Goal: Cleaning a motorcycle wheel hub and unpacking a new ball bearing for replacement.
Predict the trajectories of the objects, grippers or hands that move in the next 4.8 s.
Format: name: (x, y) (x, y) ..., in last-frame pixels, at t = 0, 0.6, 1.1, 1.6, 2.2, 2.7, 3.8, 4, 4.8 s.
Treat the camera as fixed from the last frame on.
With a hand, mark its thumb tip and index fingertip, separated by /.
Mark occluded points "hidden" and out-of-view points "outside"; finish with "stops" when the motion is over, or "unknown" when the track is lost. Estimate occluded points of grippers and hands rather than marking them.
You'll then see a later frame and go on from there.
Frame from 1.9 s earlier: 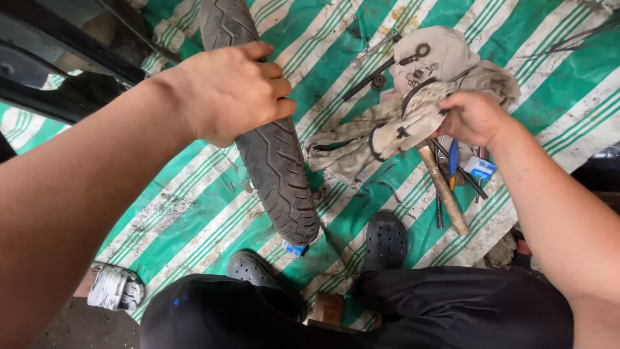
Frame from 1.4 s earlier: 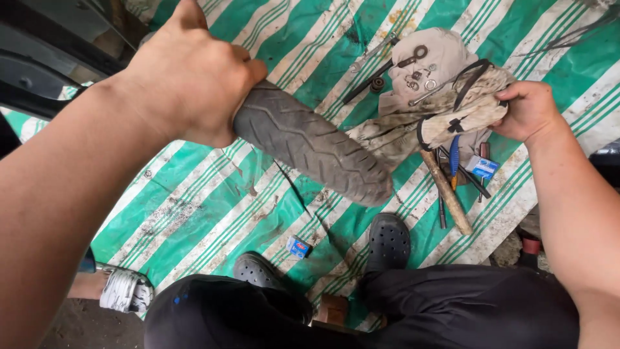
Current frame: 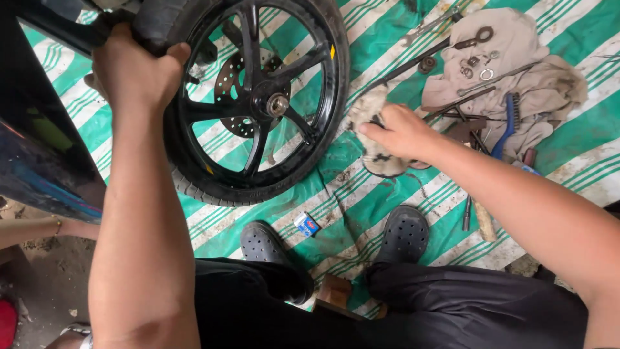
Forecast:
black motorcycle wheel with tire: (252, 95) (253, 90) (247, 81) (247, 83) (246, 85) (247, 89) (247, 86) (247, 82) (242, 85)
camouflage rag: (376, 134) (298, 141) (278, 133) (272, 126) (286, 138) (306, 138) (334, 127) (334, 127) (301, 147)
left hand: (179, 47)/(148, 41) (186, 43)/(132, 16) (182, 46)/(135, 28) (183, 47)/(133, 25) (180, 47)/(131, 24) (181, 41)/(129, 14) (184, 39)/(137, 18) (186, 36)/(136, 12) (186, 39)/(132, 21)
right hand: (366, 130)/(383, 128) (300, 123)/(287, 117) (284, 105)/(269, 105) (281, 99)/(268, 97) (304, 128)/(290, 116) (335, 145)/(311, 116) (286, 108)/(289, 98) (286, 116)/(280, 97) (281, 112)/(275, 107)

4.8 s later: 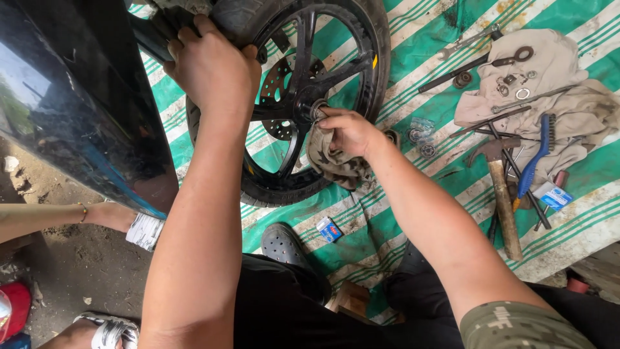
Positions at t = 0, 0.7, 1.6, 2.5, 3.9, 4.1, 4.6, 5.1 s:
camouflage rag: (339, 158) (339, 160) (329, 157) (326, 159) (358, 162) (372, 158) (378, 151) (400, 130)
left hand: (247, 48)/(202, 29) (252, 50)/(206, 26) (252, 57)/(197, 21) (254, 181)/(212, 157) (230, 145)/(176, 130) (215, 152)/(174, 137) (334, 157)/(336, 143) (374, 110)/(375, 106)
right hand: (323, 123)/(317, 117) (340, 122)/(329, 116) (318, 129)/(314, 119) (323, 120)/(321, 115) (390, 134)/(361, 113) (405, 136)/(375, 111) (407, 106)/(388, 95) (414, 138)/(418, 107)

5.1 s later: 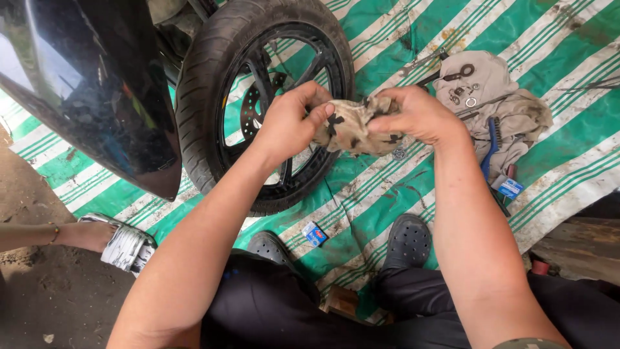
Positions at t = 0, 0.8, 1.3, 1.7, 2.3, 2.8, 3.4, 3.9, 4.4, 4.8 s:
black motorcycle wheel with tire: (266, 105) (266, 105) (266, 105) (266, 105) (266, 105) (266, 105) (269, 92) (269, 94) (268, 93) (265, 99)
camouflage rag: (356, 126) (338, 145) (325, 155) (325, 157) (319, 159) (311, 133) (299, 146) (295, 141) (298, 136) (316, 148)
left hand: (332, 109)/(333, 106) (284, 104)/(290, 98) (293, 115)/(299, 102) (302, 120)/(303, 106) (300, 125)/(299, 111) (302, 164)/(301, 135) (216, 172)/(178, 165) (216, 174)/(177, 164) (219, 179)/(177, 167) (205, 182)/(168, 174)
right hand: (369, 133)/(370, 107) (343, 114)/(341, 113) (312, 126)/(305, 118) (289, 134)/(292, 116) (292, 119)/(288, 116) (295, 123)/(297, 126) (297, 146)/(291, 123) (288, 143)/(297, 124) (294, 117)/(297, 122) (340, 148)/(317, 135)

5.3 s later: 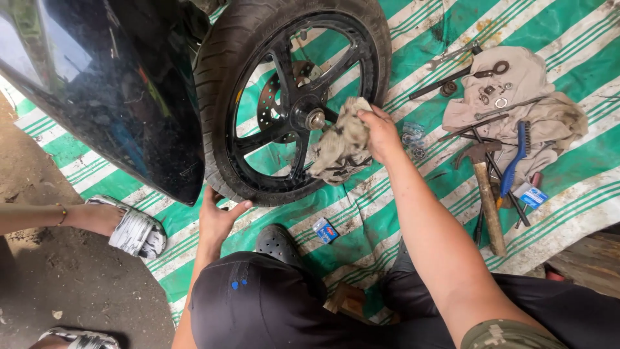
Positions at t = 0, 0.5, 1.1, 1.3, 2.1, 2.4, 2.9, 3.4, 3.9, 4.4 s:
black motorcycle wheel with tire: (293, 99) (290, 107) (290, 96) (291, 101) (285, 103) (282, 99) (282, 101) (280, 100) (285, 100) (288, 96)
camouflage rag: (342, 143) (329, 142) (317, 157) (324, 169) (321, 176) (320, 173) (321, 175) (314, 162) (336, 158) (343, 157)
left hand: (252, 204)/(219, 183) (258, 213)/(228, 190) (214, 144)/(187, 126) (208, 140)/(185, 127) (243, 125)/(201, 124) (242, 125)/(205, 123) (241, 126)/(204, 123) (235, 129)/(200, 126) (226, 142)/(200, 134) (305, 172)/(290, 159)
right hand: (356, 109)/(366, 103) (337, 113)/(336, 105) (360, 118)/(364, 116) (363, 117)/(371, 103) (314, 138)/(317, 114) (315, 141)/(313, 111) (321, 139)/(315, 122) (324, 130)/(313, 124) (366, 116)/(359, 108) (388, 111)/(374, 105)

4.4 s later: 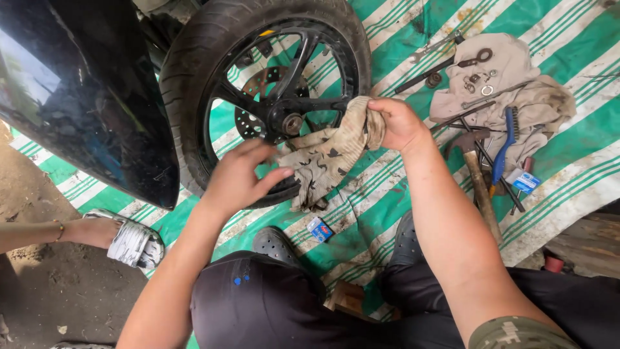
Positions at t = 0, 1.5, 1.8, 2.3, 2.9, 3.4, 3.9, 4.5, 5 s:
camouflage rag: (331, 155) (316, 132) (312, 154) (305, 150) (316, 170) (298, 157) (297, 163) (298, 179) (310, 164)
left hand: (291, 173)/(275, 161) (195, 168)/(163, 156) (195, 170)/(162, 159) (199, 209)/(168, 197) (219, 188)/(183, 175) (227, 193)/(192, 177) (225, 175)/(192, 158) (213, 197)/(183, 181) (219, 198)/(193, 188)
right hand: (372, 106)/(358, 102) (301, 141)/(296, 119) (303, 141)/(295, 121) (296, 140)/(294, 122) (309, 133)/(299, 127) (281, 140)/(295, 128) (284, 127)/(290, 121) (290, 149)/(291, 132) (336, 142)/(317, 133)

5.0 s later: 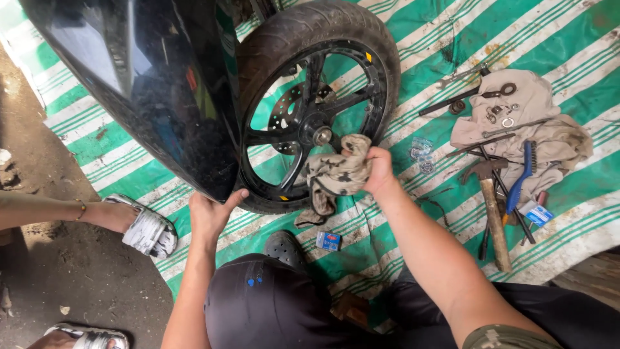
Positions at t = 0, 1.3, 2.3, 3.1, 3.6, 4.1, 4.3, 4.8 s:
camouflage rag: (337, 174) (312, 179) (308, 178) (309, 180) (332, 174) (323, 184) (324, 181) (321, 166)
left hand: (247, 197)/(223, 185) (248, 194)/(224, 179) (246, 191)/(223, 178) (248, 192)/(225, 176) (260, 206)/(228, 184) (259, 194)/(221, 166) (271, 145)/(232, 135) (266, 132)/(228, 124)
right hand: (366, 157)/(347, 145) (312, 148)/(320, 129) (313, 145)/(320, 142) (325, 146)/(324, 145) (346, 156)/(343, 122) (326, 158)/(328, 134) (333, 161)/(331, 142) (346, 139)/(346, 128)

